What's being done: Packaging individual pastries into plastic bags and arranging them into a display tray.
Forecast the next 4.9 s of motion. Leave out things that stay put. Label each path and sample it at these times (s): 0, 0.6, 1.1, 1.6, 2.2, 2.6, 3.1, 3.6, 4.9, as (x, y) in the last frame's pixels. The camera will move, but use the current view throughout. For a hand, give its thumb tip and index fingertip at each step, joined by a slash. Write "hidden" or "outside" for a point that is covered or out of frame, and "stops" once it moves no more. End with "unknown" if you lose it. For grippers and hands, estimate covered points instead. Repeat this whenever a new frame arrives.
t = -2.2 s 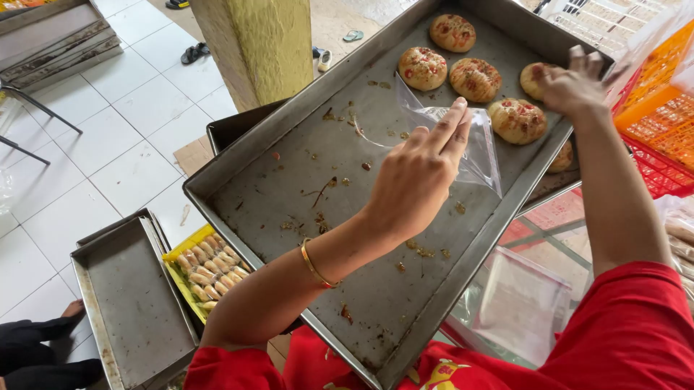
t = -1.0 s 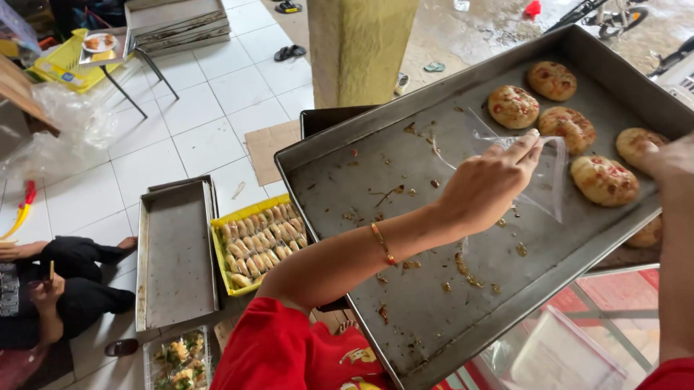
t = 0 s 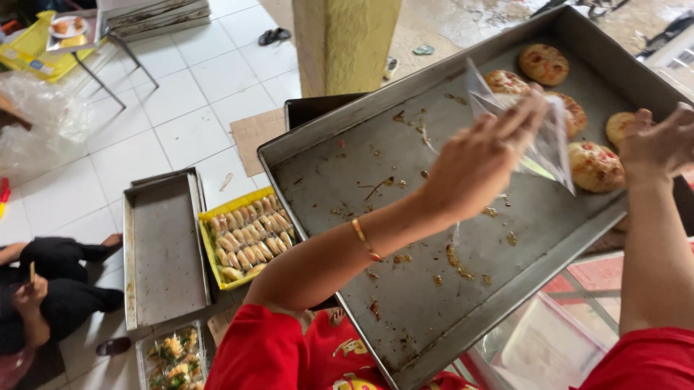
oval pastry with red topping: (505, 86) (529, 82) (521, 83) (510, 96) (497, 105) (516, 61) (521, 76) outside outside
clear plastic pastry bag: (526, 128) (504, 91) (499, 93) (501, 92) (499, 92) (502, 92) (488, 88) (480, 113) (552, 235)
left hand: (495, 142)/(539, 103) (467, 105)/(488, 41) (468, 109)/(492, 48) (470, 108)/(490, 47) (469, 108)/(488, 46) (472, 111)/(486, 49) (456, 108)/(472, 50) (452, 117)/(469, 72) (511, 229)/(570, 211)
right hand: (644, 110)/(682, 108) (510, 107)/(515, 121) (514, 104)/(501, 110) (494, 88)/(490, 102) (500, 85)/(484, 88) (504, 66)/(489, 72) (515, 74)/(504, 81) (674, 57)/(657, 45) outside/(514, 370)

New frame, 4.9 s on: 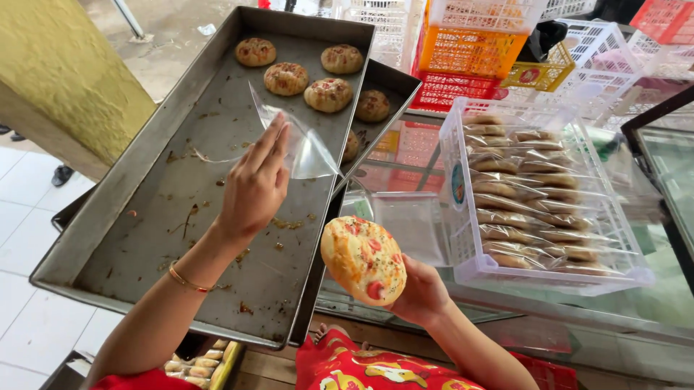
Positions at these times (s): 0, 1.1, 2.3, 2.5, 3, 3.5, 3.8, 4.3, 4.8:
oval pastry with red topping: (363, 260) (444, 305) (438, 249) (442, 250) (433, 248) (427, 248) (417, 248) (419, 259) (471, 314)
clear plastic pastry bag: (298, 146) (427, 234) (438, 246) (440, 246) (431, 246) (427, 248) (420, 250) (417, 260) (469, 307)
left hand: (280, 163)/(285, 125) (412, 271)/(408, 232) (433, 302)/(454, 280) (443, 309)/(466, 291) (430, 302)/(451, 284) (426, 309)/(449, 291) (428, 306)/(446, 291) (409, 267)/(416, 240) (407, 266)/(413, 241)
right hand: (409, 258)/(380, 249) (492, 301)/(454, 287) (458, 283)/(443, 276) (462, 290)/(447, 278) (451, 288)/(434, 278) (449, 277)/(428, 265) (443, 274)/(421, 257) (453, 281)/(456, 290) (523, 284)/(518, 296)

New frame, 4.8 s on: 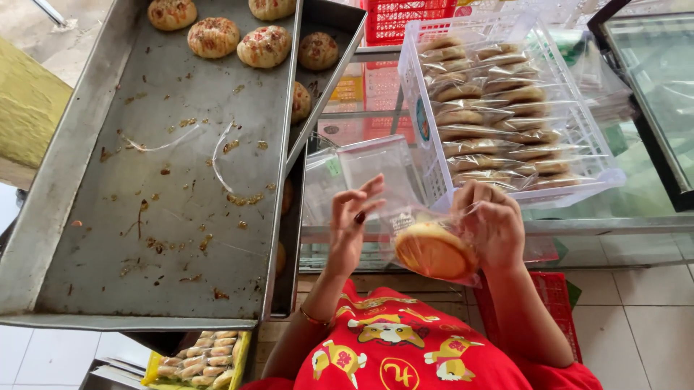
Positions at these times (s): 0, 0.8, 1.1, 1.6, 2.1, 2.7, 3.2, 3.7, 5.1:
oval pastry with red topping: (435, 250) (423, 248) (410, 245) (372, 239) (357, 252) (359, 255) (386, 256) (407, 265) (425, 277)
clear plastic pastry bag: (432, 244) (423, 240) (409, 230) (367, 226) (352, 235) (354, 238) (387, 246) (407, 250) (438, 260)
left hand: (364, 218)/(367, 190) (369, 202)/(392, 190) (349, 200)/(374, 189) (298, 209)/(319, 193) (280, 222)/(299, 206) (287, 229)/(307, 214) (358, 234)/(375, 225) (392, 232)/(394, 220) (430, 244)/(434, 220)
right hand: (481, 209)/(480, 222) (481, 183)/(469, 196) (490, 186)/(475, 197) (481, 219)/(471, 218) (423, 251)/(429, 250) (498, 229)/(499, 222) (502, 226)/(510, 220) (435, 245)/(436, 229) (479, 216)/(475, 214)

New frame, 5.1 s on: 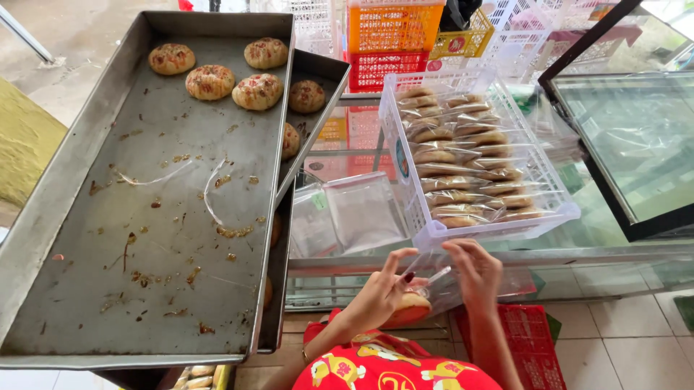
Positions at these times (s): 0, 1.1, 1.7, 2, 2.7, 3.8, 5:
oval pastry with red topping: (406, 308) (412, 315) (441, 329) (462, 327) (441, 299) (430, 277) (598, 159)
clear plastic pastry bag: (418, 290) (413, 308) (440, 326) (461, 323) (439, 296) (428, 275) (598, 159)
left hand: (409, 274)/(412, 251) (373, 265)/(375, 234) (386, 299)/(410, 279) (389, 295)/(398, 308) (386, 269)/(382, 231) (307, 247)/(351, 227) (377, 285)/(369, 260)
right hand: (453, 247)/(450, 245) (453, 293)/(435, 283) (483, 303)/(457, 278) (523, 295)/(507, 307) (518, 276)/(508, 281) (468, 278)/(453, 261) (617, 177)/(591, 156)

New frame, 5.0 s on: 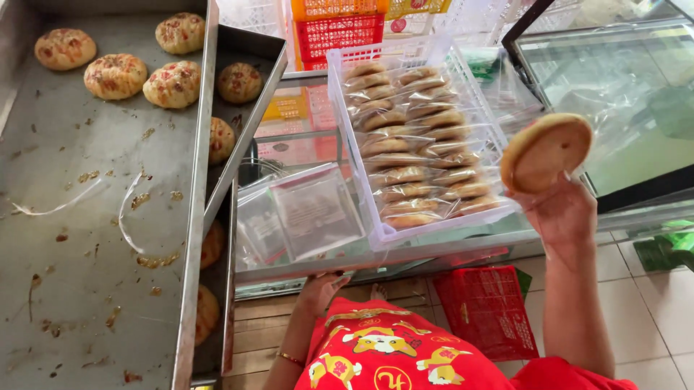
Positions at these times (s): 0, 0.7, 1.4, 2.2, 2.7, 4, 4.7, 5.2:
oval pastry with red topping: (545, 153) (437, 35) (407, 55) (413, 57) (420, 54) stops
clear plastic pastry bag: (545, 153) (429, 39) (406, 55) (412, 56) (418, 54) stops
left hand: (335, 277)/(327, 251) (316, 300)/(304, 280) (319, 354)/(320, 349) (322, 343)/(320, 342) (392, 211)/(391, 190) (406, 169)/(395, 138) (402, 170)/(395, 136) (400, 171)/(392, 139)
right hand: (566, 171)/(543, 143) (450, 40)/(435, 23) (417, 63)/(407, 42) (417, 69)/(414, 55) (420, 113)/(413, 91) (488, 216)/(490, 185) (476, 202)/(478, 171) (472, 183)/(469, 153)

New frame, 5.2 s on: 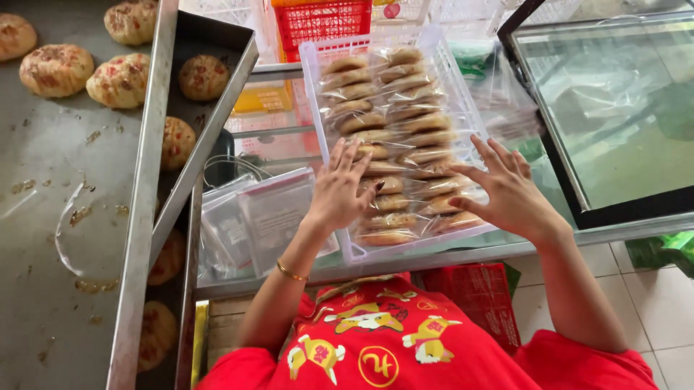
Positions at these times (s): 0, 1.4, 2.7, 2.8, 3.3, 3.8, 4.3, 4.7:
oval pastry with red topping: (402, 55) (402, 55) (402, 55) (402, 55) (402, 55) (400, 59) (393, 64) (347, 38)
clear plastic pastry bag: (400, 55) (400, 55) (400, 55) (400, 55) (400, 55) (398, 58) (390, 62) (347, 38)
right hand: (452, 203)/(449, 168) (421, 149)/(430, 121) (405, 111)/(413, 81) (404, 110)/(410, 81) (397, 98)/(404, 71) (388, 80)/(394, 57) (371, 61)/(371, 44) (372, 15)/(374, 15)

